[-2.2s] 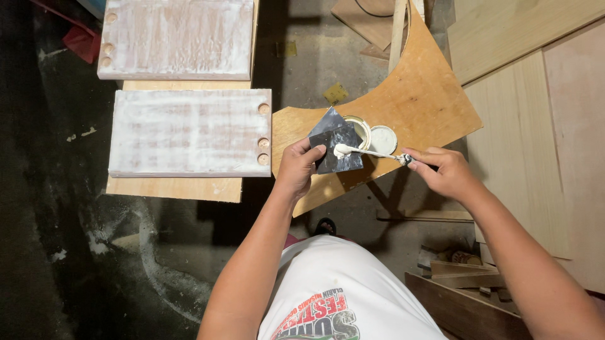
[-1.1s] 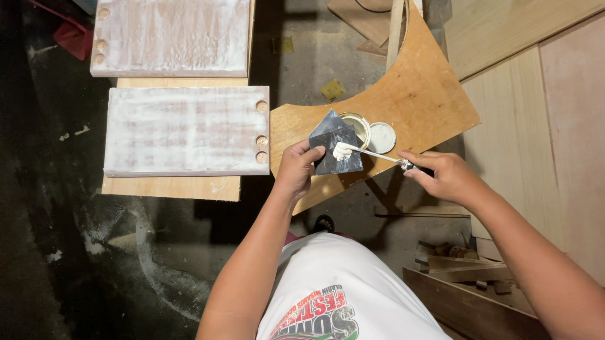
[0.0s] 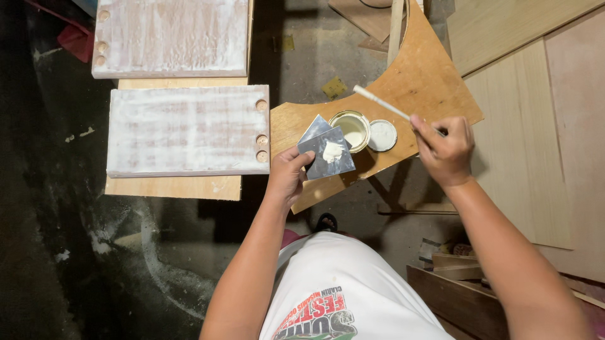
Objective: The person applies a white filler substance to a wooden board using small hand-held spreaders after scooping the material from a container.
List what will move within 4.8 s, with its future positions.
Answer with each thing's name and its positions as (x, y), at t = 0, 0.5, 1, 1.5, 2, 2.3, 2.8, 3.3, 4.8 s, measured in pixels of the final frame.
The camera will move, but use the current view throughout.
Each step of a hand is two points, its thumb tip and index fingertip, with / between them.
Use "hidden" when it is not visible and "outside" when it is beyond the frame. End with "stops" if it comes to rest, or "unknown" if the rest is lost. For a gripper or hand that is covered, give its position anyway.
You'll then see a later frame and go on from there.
screwdriver with grey-green handle: (402, 114) (391, 112) (351, 138) (381, 138) (420, 141) (411, 156) (392, 162) (370, 156) (386, 157)
flat metal spreader with blob of filler: (327, 155) (301, 162) (304, 165) (300, 165) (315, 151) (332, 153) (329, 164) (311, 163) (323, 164)
plain flat metal spreader: (316, 131) (287, 142) (289, 144) (285, 146) (301, 129) (320, 128) (322, 136) (300, 138) (313, 138)
left hand: (316, 155)/(317, 145) (292, 165)/(291, 156) (296, 167)/(294, 157) (291, 168)/(291, 159) (305, 150)/(307, 146) (319, 152)/(323, 147) (317, 163)/(320, 162) (298, 162)/(297, 167) (310, 164)/(311, 163)
right hand: (417, 129)/(412, 120) (408, 127)/(406, 114) (365, 132)/(366, 138) (397, 144)/(394, 136) (437, 153)/(434, 138) (425, 166)/(419, 150) (411, 173)/(396, 158) (392, 163)/(385, 154) (412, 160)/(395, 145)

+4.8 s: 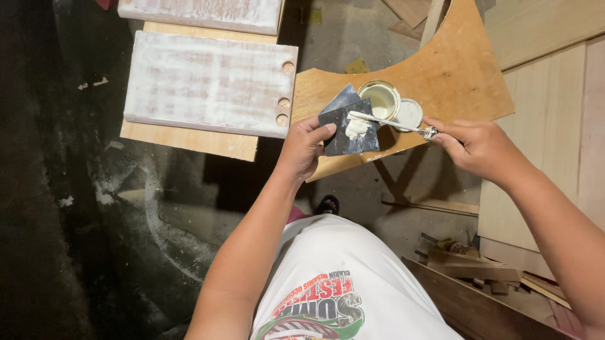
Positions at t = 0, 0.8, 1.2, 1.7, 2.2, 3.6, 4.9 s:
screwdriver with grey-green handle: (416, 129) (420, 120) (444, 94) (419, 80) (423, 86) stops
flat metal spreader with blob of filler: (349, 129) (355, 121) (354, 110) (332, 118) (330, 127) (230, 148) (55, 72)
plain flat metal spreader: (343, 100) (351, 91) (341, 90) (323, 92) (321, 104) (217, 126) (48, 46)
left hand: (336, 127)/(337, 127) (343, 119)/(347, 110) (337, 110)/(336, 106) (325, 119)/(323, 113) (322, 127)/(320, 122) (217, 148)/(222, 142) (41, 68)/(51, 67)
right hand: (440, 138)/(425, 121) (439, 127)/(426, 115) (471, 105)/(452, 98) (419, 99)/(425, 87) (422, 123)/(422, 128) (365, 92)/(375, 75) (126, 57)/(129, 57)

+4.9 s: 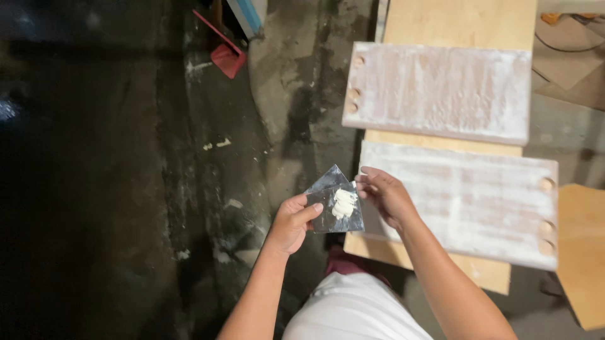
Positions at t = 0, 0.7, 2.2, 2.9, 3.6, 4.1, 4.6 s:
flat metal spreader with blob of filler: (336, 208) (303, 115) (367, 47) (362, 35) (379, 32) (384, 35) (385, 29)
plain flat metal spreader: (331, 181) (309, 90) (380, 28) (393, 30) (414, 38) (394, 17) (376, 19)
whitewashed wooden board with three holes: (438, 93) (438, 91) (456, 49) (457, 31) stops
left hand: (326, 205)/(328, 201) (294, 108)/(300, 105) (362, 36)/(368, 38) (364, 25)/(373, 25) (382, 19)/(386, 24) (385, 24)/(385, 35) (384, 15)/(387, 32)
right hand: (368, 175)/(362, 171) (358, 100)/(366, 106) (425, 101)/(435, 120) (396, 52)/(399, 50) (409, 36)/(423, 26) (392, 19)/(399, 6) (376, 34)/(378, 7)

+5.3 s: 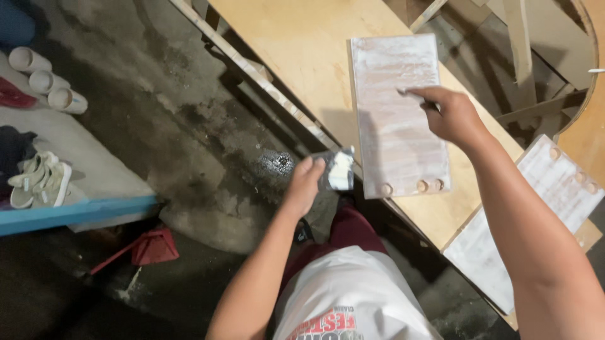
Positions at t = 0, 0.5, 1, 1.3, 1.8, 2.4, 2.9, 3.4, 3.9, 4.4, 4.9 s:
flat metal spreader with blob of filler: (334, 170) (373, 174) (373, 170) (370, 170) (371, 170) (372, 168) (345, 179) (332, 196) (332, 200) (333, 204) (348, 202)
plain flat metal spreader: (416, 96) (367, 51) (363, 48) (378, 58) (361, 50) (358, 53) (361, 73) (366, 109) (374, 158) (374, 206) (433, 200)
left hand: (333, 152)/(321, 154) (365, 166)/(374, 164) (364, 162)/(369, 158) (361, 162)/(365, 157) (361, 163)/(368, 157) (362, 163)/(370, 157) (333, 171)/(337, 170) (328, 183)/(324, 185) (324, 191)/(323, 188) (326, 194)/(316, 196) (341, 190)/(344, 189)
right hand: (422, 106)/(408, 91) (378, 49)/(361, 47) (369, 53)/(356, 47) (384, 55)/(386, 53) (371, 52)/(367, 49) (373, 55)/(356, 49) (376, 77)/(358, 68) (377, 114)/(363, 105) (376, 167)/(366, 154) (384, 215)/(370, 203) (432, 204)/(430, 191)

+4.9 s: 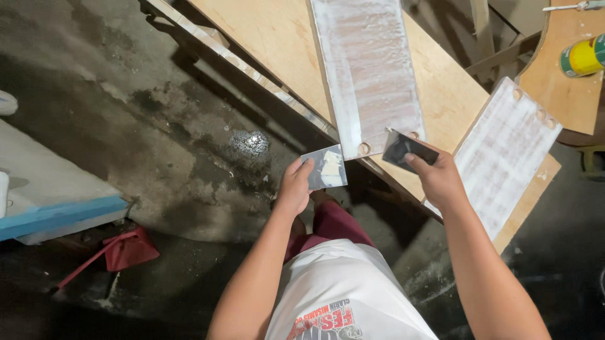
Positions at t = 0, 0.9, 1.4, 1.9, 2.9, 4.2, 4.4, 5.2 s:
flat metal spreader with blob of filler: (324, 168) (347, 157) (357, 160) (363, 159) (332, 159) (333, 156) (329, 158) (354, 148)
plain flat metal spreader: (408, 153) (413, 156) (395, 183) (397, 177) (396, 162) (363, 156) (357, 165) (360, 3)
left hand: (316, 157)/(319, 155) (333, 146)/(337, 145) (343, 152)/(346, 152) (347, 144)/(350, 143) (312, 145)/(321, 148) (320, 145)/(325, 152) (315, 145)/(322, 147) (342, 136)/(344, 141)
right hand: (408, 157)/(405, 144) (413, 165)/(418, 151) (389, 182)/(376, 174) (393, 174)/(377, 155) (395, 160)/(400, 147) (375, 160)/(357, 146) (363, 167)/(341, 158) (373, 6)/outside

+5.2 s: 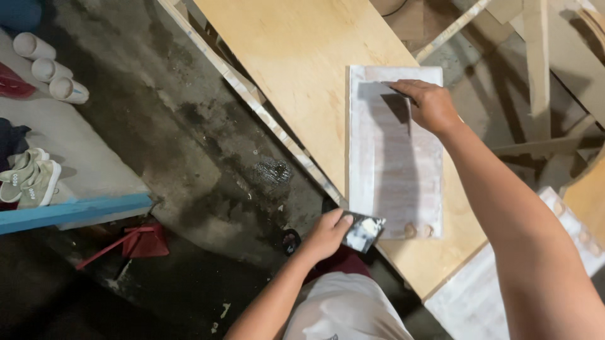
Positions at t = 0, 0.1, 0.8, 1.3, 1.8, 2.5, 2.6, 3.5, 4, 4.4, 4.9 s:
flat metal spreader with blob of filler: (360, 231) (362, 231) (360, 216) (348, 218) (338, 220) (326, 244) (326, 250) (323, 279) (324, 287) (327, 267) (352, 263)
plain flat metal spreader: (398, 91) (386, 79) (395, 81) (374, 73) (372, 79) (378, 110) (379, 118) (380, 206) (381, 279) (412, 293) (368, 329)
left hand: (351, 218)/(353, 220) (354, 218)/(352, 225) (347, 204)/(352, 212) (331, 207)/(341, 207) (326, 210)/(334, 217) (315, 233)/(321, 240) (315, 239)/(318, 249) (315, 269)/(320, 263) (316, 275)/(322, 267) (316, 258)/(317, 246) (346, 252)/(350, 247)
right hand: (411, 95)/(391, 87) (400, 85)/(380, 78) (407, 84)/(401, 77) (387, 77)/(375, 64) (397, 81)/(367, 81) (402, 111)/(370, 101) (401, 120)/(371, 109) (386, 214)/(371, 201) (390, 287)/(371, 271) (406, 294)/(409, 290) (369, 326)/(350, 315)

